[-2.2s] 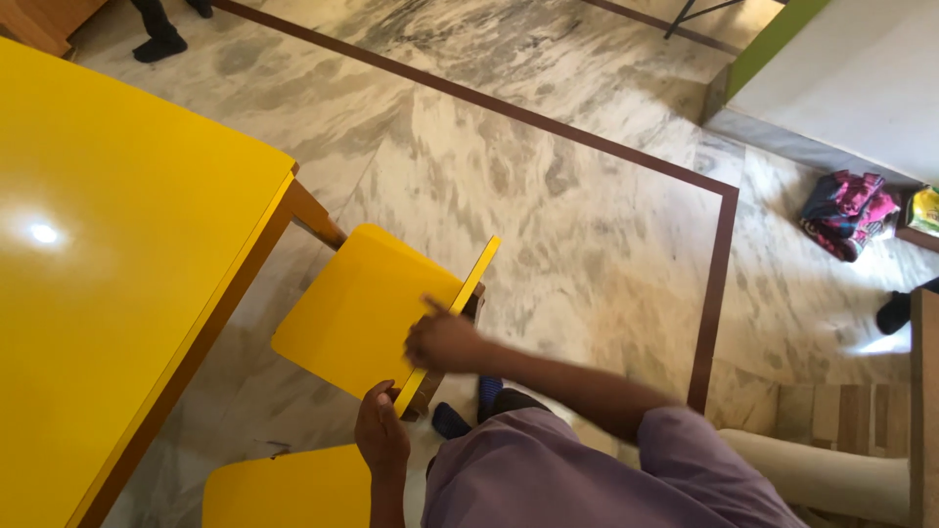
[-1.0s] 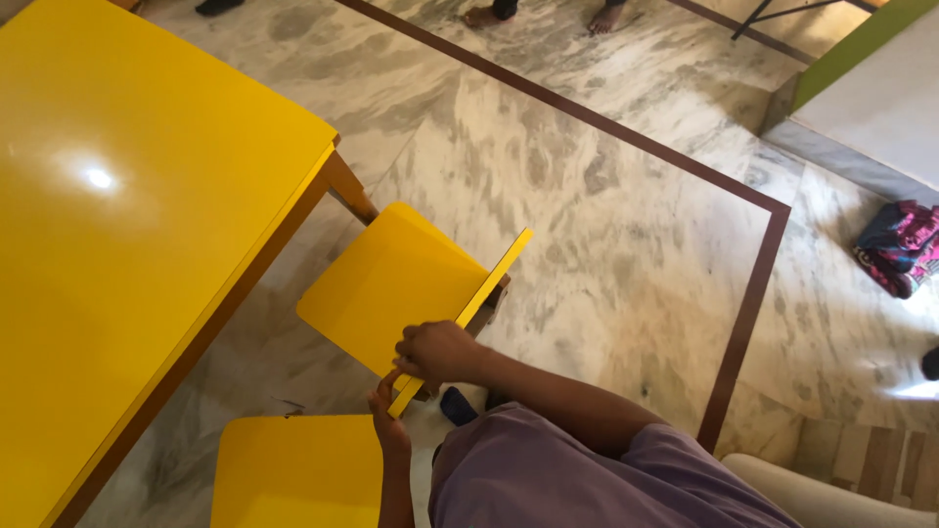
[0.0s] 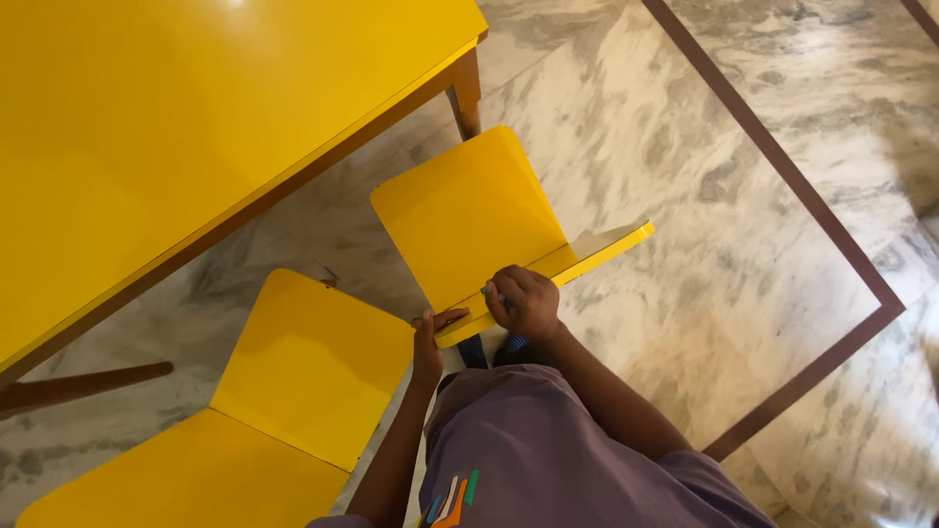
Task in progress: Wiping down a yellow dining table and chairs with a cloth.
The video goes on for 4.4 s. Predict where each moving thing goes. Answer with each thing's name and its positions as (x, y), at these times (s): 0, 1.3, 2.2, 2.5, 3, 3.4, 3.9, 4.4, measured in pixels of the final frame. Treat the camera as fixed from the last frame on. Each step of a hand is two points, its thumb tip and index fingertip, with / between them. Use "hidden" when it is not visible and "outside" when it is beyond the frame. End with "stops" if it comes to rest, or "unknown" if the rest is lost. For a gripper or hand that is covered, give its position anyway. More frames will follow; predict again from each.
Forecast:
small green patterned cloth: (499, 298) hidden hidden (548, 309) (542, 341) (564, 313) (575, 330) (566, 331)
left hand: (424, 311)/(465, 312) (469, 259)/(502, 258) (520, 318)/(537, 302) (544, 320)/(559, 295) (537, 339)/(547, 323) (562, 321)/(577, 280) (578, 327)/(589, 291) (566, 330)/(572, 298)
right hand: (489, 280)/(495, 286) (488, 280)/(490, 268) (504, 327)/(544, 307) (544, 307)/(590, 285) (523, 366)/(571, 343) (552, 335)/(589, 316) (568, 349)/(587, 327) (564, 351)/(581, 322)

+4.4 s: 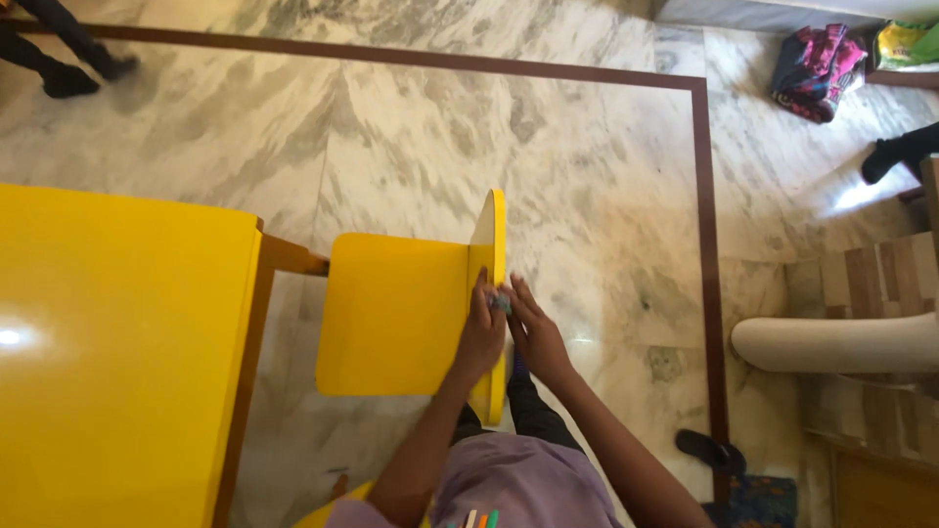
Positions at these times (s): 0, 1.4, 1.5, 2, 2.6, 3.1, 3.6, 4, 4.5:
small green patterned cloth: (499, 301) hidden hidden hidden (348, 246) (349, 242) (363, 268) (434, 320) (484, 313)
left hand: (498, 301)/(482, 273) (361, 302)/(357, 290) (369, 300)/(369, 287) (400, 310)/(392, 298) (347, 252)/(344, 252) (343, 237)/(349, 245) (307, 253)/(328, 255) (351, 345)/(335, 346) outside
right hand: (510, 317)/(502, 285) (376, 321)/(351, 310) (377, 323)/(355, 313) (373, 330)/(363, 328) (350, 241)/(339, 241) (335, 233)/(338, 231) (350, 262)/(339, 261) (426, 332)/(412, 342) (475, 327)/(472, 327)

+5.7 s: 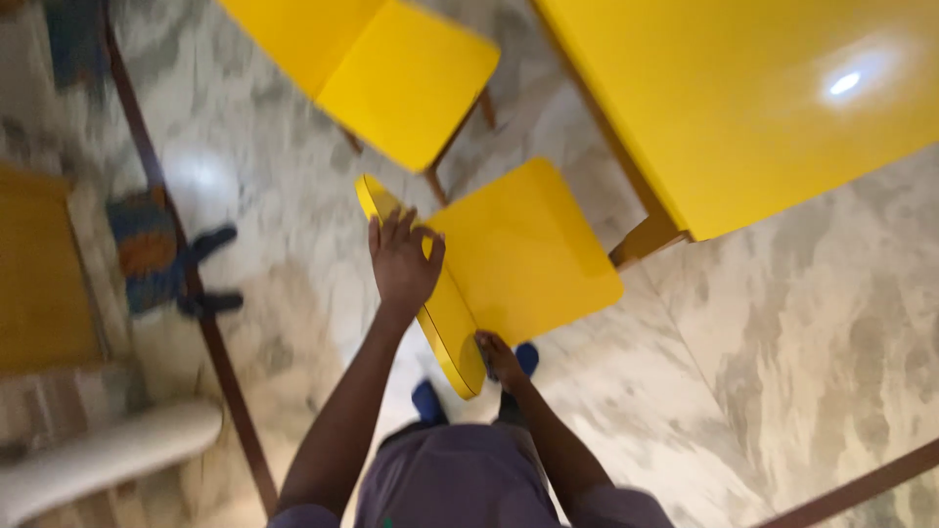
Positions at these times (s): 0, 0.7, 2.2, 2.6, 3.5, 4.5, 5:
small green patterned cloth: (487, 356) (433, 324) (430, 198) (473, 307) (473, 302) (397, 218) (360, 147)
left hand: (441, 239)/(432, 239) (399, 256)/(377, 228) (346, 186)/(307, 177) (342, 202)/(300, 187) (388, 199)/(354, 180) (356, 234)/(353, 221) (386, 287)/(382, 280)
right hand: (482, 340)/(476, 337) (426, 293)/(417, 280) (432, 203)/(433, 199) (473, 312)/(471, 301) (476, 280)/(466, 290) (402, 248)/(398, 241) (364, 168)/(358, 165)

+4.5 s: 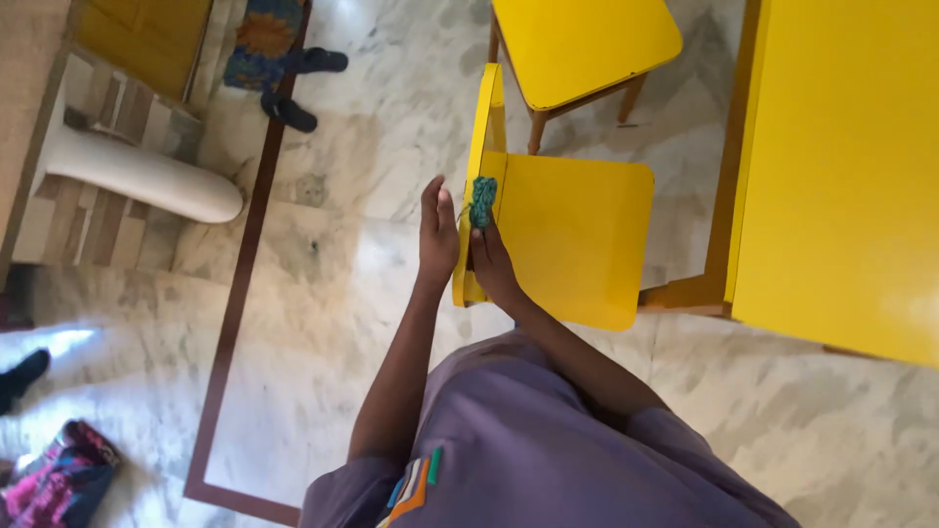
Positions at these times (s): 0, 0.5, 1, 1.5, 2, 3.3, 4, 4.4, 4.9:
small green patterned cloth: (483, 202) (481, 118) (411, 208) (415, 90) (409, 101) (401, 189) (450, 300) (445, 253) (444, 137)
left hand: (448, 203)/(448, 188) (448, 261)/(444, 249) (412, 259)/(411, 236) (383, 256)/(385, 247) (385, 257)/(388, 250) (370, 266)/(383, 256) (391, 281)/(399, 276) (400, 306)/(405, 300) (393, 314)/(396, 311)
right hand: (475, 231)/(472, 221) (475, 139)/(469, 132) (424, 223)/(423, 201) (424, 81)/(425, 87) (418, 87)/(417, 100) (407, 213)/(408, 189) (452, 274)/(449, 293) (431, 252)/(439, 236) (434, 137)/(434, 128)

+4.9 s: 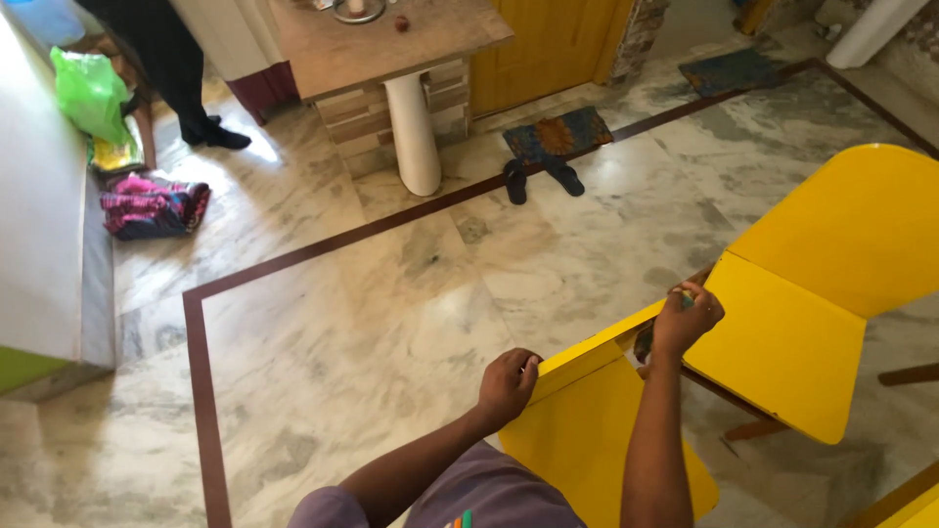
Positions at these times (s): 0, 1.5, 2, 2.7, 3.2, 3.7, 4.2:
small green patterned cloth: (684, 301) outside (657, 409) (567, 416) outside (576, 498) (537, 482)
left hand: (536, 361)/(537, 362) (538, 371)/(543, 343) unknown
right hand: (677, 293)/(684, 289) (679, 522)/outside (638, 404)/(640, 399) (543, 424)/(555, 397) outside (555, 507)/(563, 489) (540, 503)/(546, 479)

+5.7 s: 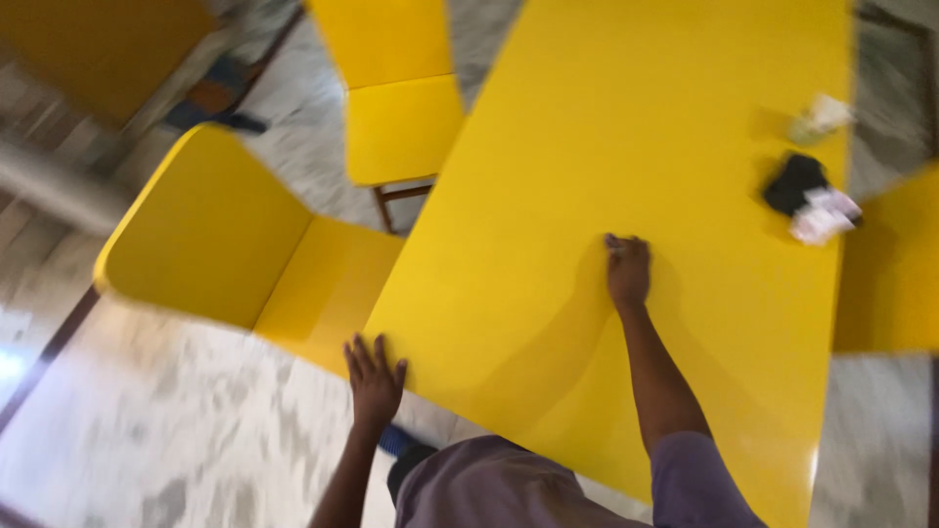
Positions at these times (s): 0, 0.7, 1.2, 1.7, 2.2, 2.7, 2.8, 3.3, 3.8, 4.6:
small green patterned cloth: (616, 243) (467, 311) (443, 235) (538, 272) (434, 278) (592, 251) (586, 225) (379, 271) (492, 343) (573, 362)
left hand: (407, 361)/(379, 335) (368, 313)/(367, 313) (376, 306)/(375, 307) (369, 307)/(370, 308) (370, 302)/(370, 303) (368, 304)/(369, 304) (369, 303)/(370, 303) (362, 303)/(358, 298) (377, 307)/(371, 301) (371, 289)/(351, 283)
right hand: (605, 250)/(607, 243) (472, 325)/(462, 313) (441, 255)/(437, 243) (536, 282)/(533, 271) (429, 290)/(429, 275) (582, 259)/(586, 248) (575, 229)/(579, 222) (372, 291)/(370, 284) (496, 369)/(488, 355) (575, 390)/(570, 370)

